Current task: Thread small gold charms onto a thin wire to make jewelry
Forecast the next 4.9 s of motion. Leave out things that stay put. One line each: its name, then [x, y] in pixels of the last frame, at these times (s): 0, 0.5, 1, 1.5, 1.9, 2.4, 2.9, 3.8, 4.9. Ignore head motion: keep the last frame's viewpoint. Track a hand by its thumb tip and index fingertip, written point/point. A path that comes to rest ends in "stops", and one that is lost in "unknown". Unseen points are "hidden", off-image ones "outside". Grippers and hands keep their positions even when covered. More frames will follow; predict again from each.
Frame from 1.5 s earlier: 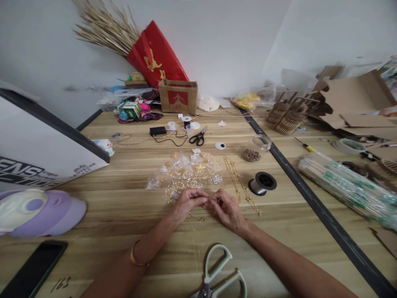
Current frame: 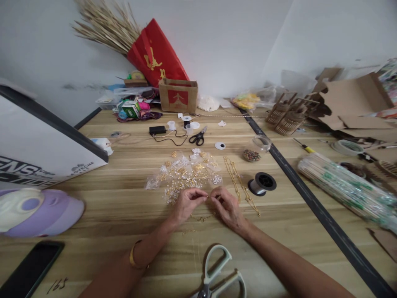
thin wire with gold beads: [208, 199] [208, 202] [207, 199] [207, 197] [206, 198] [208, 200] [208, 201] [198, 194] [207, 200]
left hand: [209, 199]/[209, 197] [210, 202]/[208, 201] [206, 200]/[205, 198] [205, 198]/[207, 196] [205, 199]/[206, 197] [206, 198]/[207, 197] [207, 200]/[207, 198] [199, 189]/[197, 185] [207, 202]/[206, 199]

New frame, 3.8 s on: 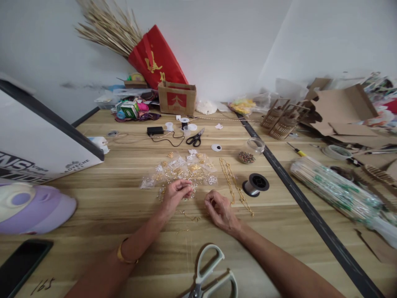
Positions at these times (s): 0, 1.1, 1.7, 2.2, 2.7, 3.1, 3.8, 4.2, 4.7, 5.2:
thin wire with gold beads: [193, 193] [201, 199] [200, 203] [199, 202] [201, 202] stops
left hand: [194, 188]/[192, 185] [202, 201]/[201, 198] [203, 206]/[201, 205] [201, 206]/[201, 204] [203, 204]/[203, 199] [204, 204]/[204, 201] [204, 202]/[203, 201] stops

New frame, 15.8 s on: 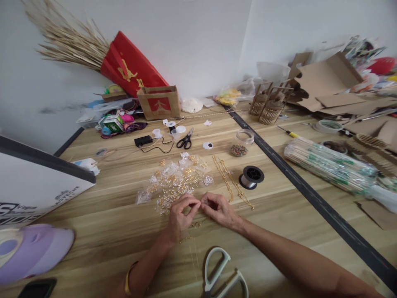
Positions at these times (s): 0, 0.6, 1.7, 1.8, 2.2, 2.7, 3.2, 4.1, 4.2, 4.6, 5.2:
right hand: [200, 205]/[203, 209] [202, 207]/[204, 211] [202, 202]/[202, 207] [201, 203]/[203, 207] [198, 205]/[201, 210] [200, 203]/[198, 199] [202, 203]/[199, 203] [202, 200]/[203, 205] [202, 199]/[203, 204] [203, 197]/[204, 199] [201, 200]/[201, 201]

